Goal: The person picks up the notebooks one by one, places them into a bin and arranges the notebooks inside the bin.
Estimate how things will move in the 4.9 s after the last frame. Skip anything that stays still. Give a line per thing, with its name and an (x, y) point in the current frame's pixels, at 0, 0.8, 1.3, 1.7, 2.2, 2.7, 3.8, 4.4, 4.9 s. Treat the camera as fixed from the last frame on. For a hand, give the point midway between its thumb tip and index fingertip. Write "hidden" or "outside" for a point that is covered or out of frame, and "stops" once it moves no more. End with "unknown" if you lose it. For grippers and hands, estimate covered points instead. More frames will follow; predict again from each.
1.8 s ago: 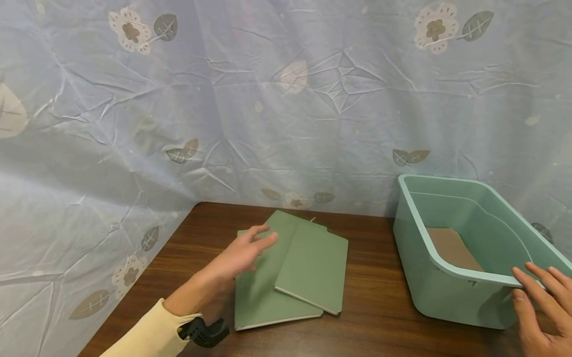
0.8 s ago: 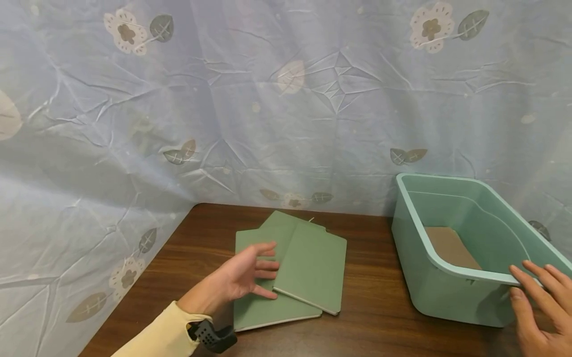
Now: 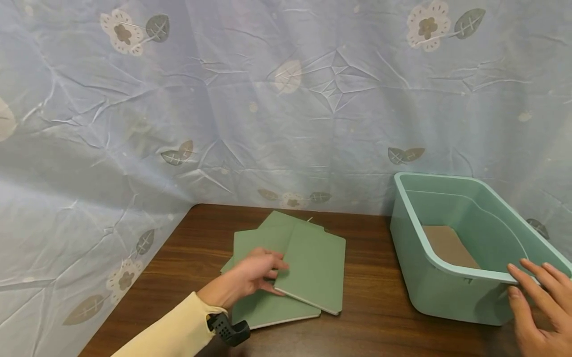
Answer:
small green notebook: (312, 267) (314, 264) (318, 259) (323, 242) (338, 208) (351, 182) (360, 155) (387, 163) (414, 173)
left hand: (279, 257) (279, 258) (283, 253) (286, 237) (298, 207) (312, 188) (323, 161) (345, 169) (373, 177)

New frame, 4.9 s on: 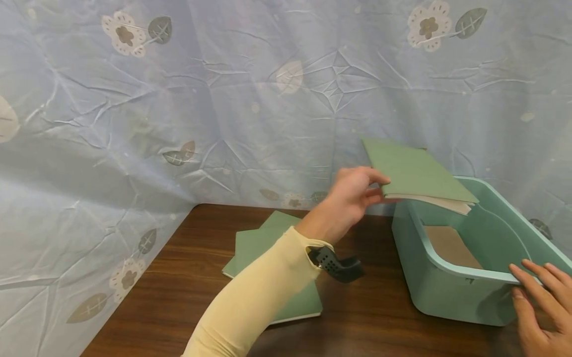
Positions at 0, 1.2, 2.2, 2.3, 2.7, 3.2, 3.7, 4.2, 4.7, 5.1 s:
small green notebook: (416, 173) (449, 177) (483, 184) (451, 247) stops
left hand: (374, 177) (411, 174) (430, 171) (420, 168) (419, 167) (427, 167) (429, 188) (400, 206) (368, 205) unknown

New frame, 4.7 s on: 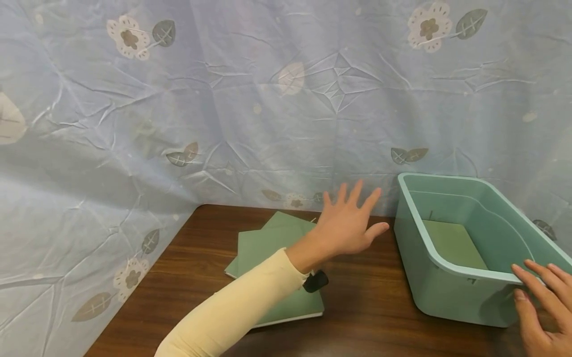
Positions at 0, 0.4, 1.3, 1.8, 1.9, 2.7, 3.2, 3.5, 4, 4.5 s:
large green notebook: (263, 251) (263, 251) (263, 251) (263, 251) (263, 251) (263, 251) (283, 273) (286, 270) (293, 268) (303, 260)

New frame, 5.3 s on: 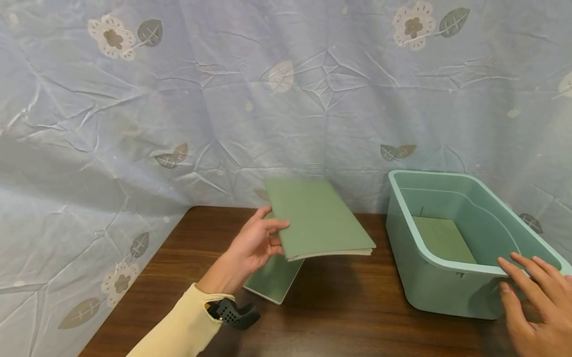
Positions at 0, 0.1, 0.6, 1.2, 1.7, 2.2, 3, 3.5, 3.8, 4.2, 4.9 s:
large green notebook: (316, 217) (319, 212) (336, 189) (347, 172) (352, 171) (374, 184) (427, 198) (446, 198) (458, 199) (455, 214) (449, 242)
left hand: (275, 211) (279, 206) (289, 184) (297, 169) (302, 170) (330, 181) (383, 190) (406, 190) (417, 190) unknown

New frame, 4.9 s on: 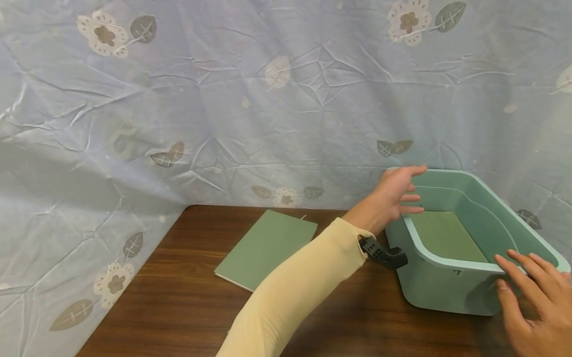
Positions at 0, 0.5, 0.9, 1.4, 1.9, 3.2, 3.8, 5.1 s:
large green notebook: (266, 250) (266, 250) (266, 250) (266, 250) (266, 250) (266, 250) (281, 244) (293, 247)
left hand: (407, 169) (410, 184) (386, 203) (357, 208) unknown

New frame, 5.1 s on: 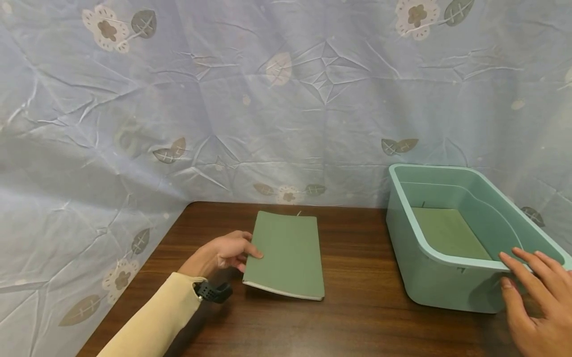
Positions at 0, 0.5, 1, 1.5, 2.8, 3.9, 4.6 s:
large green notebook: (286, 253) (293, 252) (302, 246) (315, 209) (368, 161) (449, 185) hidden
left hand: (254, 246) (258, 239) (269, 227) (281, 195) (322, 167) (399, 179) unknown

